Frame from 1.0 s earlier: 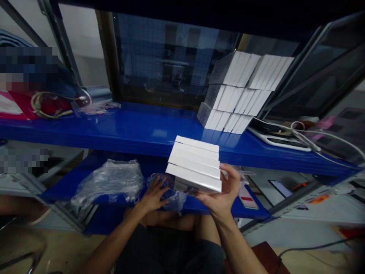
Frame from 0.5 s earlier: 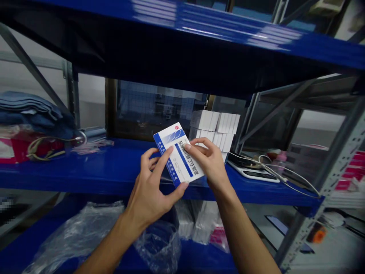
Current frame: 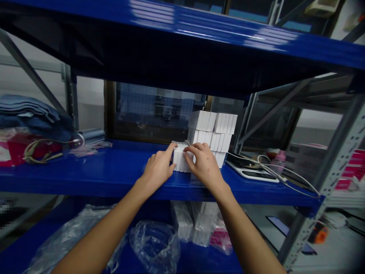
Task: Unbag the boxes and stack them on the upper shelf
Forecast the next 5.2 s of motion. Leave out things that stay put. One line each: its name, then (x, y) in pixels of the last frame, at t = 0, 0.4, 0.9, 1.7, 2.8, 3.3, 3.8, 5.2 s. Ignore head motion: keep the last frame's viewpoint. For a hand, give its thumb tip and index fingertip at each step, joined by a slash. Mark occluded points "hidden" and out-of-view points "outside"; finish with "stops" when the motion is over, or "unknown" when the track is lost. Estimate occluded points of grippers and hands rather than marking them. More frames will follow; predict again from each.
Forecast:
bundle of white and blue boxes: (182, 221) (182, 221) (182, 221) (182, 221) (182, 221) (182, 221) (182, 221) (170, 229)
clear plastic bag: (155, 245) (155, 245) (155, 245) (150, 212) (153, 246) (150, 259) (100, 225) (82, 240)
clear plastic bag: (182, 221) (182, 221) (182, 221) (182, 221) (182, 221) (182, 221) (182, 221) (170, 229)
left hand: (174, 165)/(177, 149) (178, 158)/(181, 144) (161, 222)/(168, 214) (130, 208)/(126, 210) outside/(153, 239) outside/(149, 256) (79, 221)/(100, 204) (161, 224)/(167, 217)
right hand: (186, 153)/(183, 152) (183, 161)/(181, 146) (176, 226)/(171, 223) (175, 216)/(169, 201) (154, 253)/(156, 232) outside/(161, 257) (127, 226)/(116, 212) (179, 236)/(175, 222)

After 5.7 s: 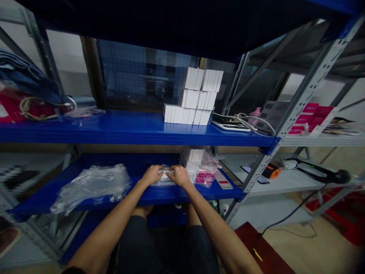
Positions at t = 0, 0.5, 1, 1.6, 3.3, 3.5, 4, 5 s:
bundle of white and blue boxes: (166, 177) (164, 177) (165, 178) (164, 176) (164, 179) (164, 178) (162, 169) (161, 78)
clear plastic bag: (166, 177) (164, 178) (165, 178) (164, 176) (163, 185) (164, 184) (158, 180) (159, 177)
left hand: (163, 172)/(166, 170) (162, 173)/(165, 171) (161, 174)/(159, 173) (155, 169)/(157, 170) (155, 184)/(156, 173) (152, 187)/(155, 173) (153, 184)/(155, 174) (156, 78)/(135, 72)
right hand: (168, 173)/(169, 170) (171, 171)/(170, 171) (177, 176)/(175, 173) (179, 165)/(174, 156) (173, 191)/(174, 178) (169, 184)/(169, 166) (167, 176)/(165, 159) (159, 75)/(167, 63)

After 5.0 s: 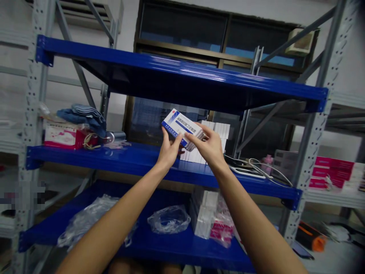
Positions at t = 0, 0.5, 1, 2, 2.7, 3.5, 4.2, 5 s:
bundle of white and blue boxes: (182, 129) (187, 139) (188, 140) stops
clear plastic bag: (169, 220) (169, 220) (169, 220) (163, 217) (170, 224) (169, 227) (109, 206) (113, 214)
left hand: (182, 133)/(166, 125) (189, 144)/(188, 131) (191, 144)/(190, 126) (148, 207)/(149, 204) (158, 220)/(157, 218) (168, 226)/(165, 206) (107, 200)/(105, 188) (113, 215)/(115, 203)
right hand: (186, 133)/(190, 124) (184, 135)/(188, 134) (193, 142)/(189, 135) unknown

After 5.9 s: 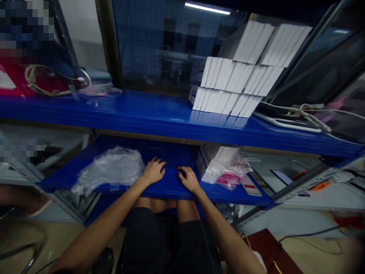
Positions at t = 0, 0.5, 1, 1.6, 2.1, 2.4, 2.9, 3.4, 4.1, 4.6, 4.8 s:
bundle of white and blue boxes: (221, 154) (221, 154) (221, 154) (221, 154) (221, 154) (221, 154) (218, 153) (189, 154) (174, 176) (175, 179) (175, 180)
clear plastic bag: (116, 167) (117, 168) (109, 170) (106, 172) (103, 174) (103, 173) (102, 197) stops
clear plastic bag: (221, 154) (221, 154) (221, 154) (221, 154) (221, 154) (221, 154) (219, 153) (190, 155) (175, 178) (176, 180) (176, 182)
left hand: (164, 169)/(166, 164) (127, 158)/(123, 155) (91, 163)/(91, 163) (126, 169)/(129, 163) (127, 171)/(127, 164) (128, 168)/(128, 161) (187, 174)/(190, 164) (182, 155)/(185, 142) (171, 170)/(172, 165) (174, 162)/(174, 164) (171, 176)/(173, 177)
right hand: (178, 172)/(175, 167) (174, 172)/(172, 169) (129, 177)/(126, 168) (134, 173)/(130, 174) (128, 185)/(125, 177) (132, 181)/(131, 176) (217, 150)/(221, 146) (198, 165)/(198, 148) (183, 182)/(182, 174) (180, 173)/(184, 177) (186, 178)/(181, 179)

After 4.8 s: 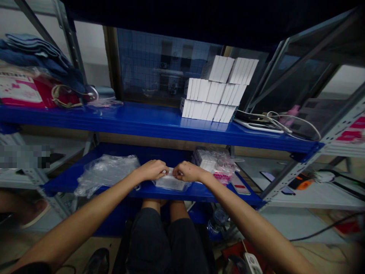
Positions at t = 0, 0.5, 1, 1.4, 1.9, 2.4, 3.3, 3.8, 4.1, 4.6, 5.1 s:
bundle of white and blue boxes: (171, 180) (170, 177) (171, 178) (170, 177) (173, 160) (179, 129) (186, 70) (204, 66) stops
clear plastic bag: (171, 181) (170, 184) (171, 186) (171, 186) (172, 177) (173, 173) (173, 173) (173, 173) (173, 173) (173, 173) (166, 159)
left hand: (166, 174)/(168, 175) (156, 188)/(161, 169) (159, 189)/(161, 173) (161, 187)/(160, 162) (166, 181)/(164, 163) (178, 126)/(150, 101) (184, 88)/(187, 60) (201, 71)/(202, 53) (200, 80)/(202, 64) (160, 165)/(159, 161) (144, 148)/(147, 142)
right hand: (179, 176)/(175, 177) (182, 184)/(184, 172) (190, 188)/(184, 173) (178, 179)/(176, 164) (181, 167)/(178, 150) (195, 149)/(199, 112) (184, 91)/(188, 62) (204, 73)/(206, 53) (220, 66)/(218, 57) (189, 167)/(188, 164) (190, 153)/(188, 148)

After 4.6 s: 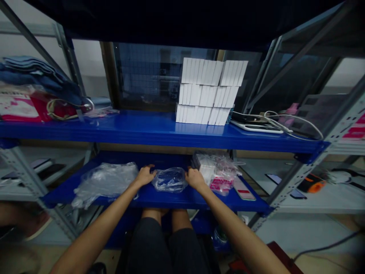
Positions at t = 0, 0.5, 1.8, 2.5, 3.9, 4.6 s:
clear plastic bag: (170, 180) (162, 165) (171, 186) (112, 170) (110, 180) (110, 180)
left hand: (157, 172)/(156, 167) (139, 155)/(142, 149) (165, 182)/(164, 174) (105, 162)/(104, 154) (158, 177)/(162, 170) (167, 186)/(170, 181)
right hand: (187, 173)/(186, 170) (186, 159)/(185, 153) (173, 184)/(178, 176) (122, 171)/(123, 167) (173, 179)/(170, 176) (186, 190)/(183, 185)

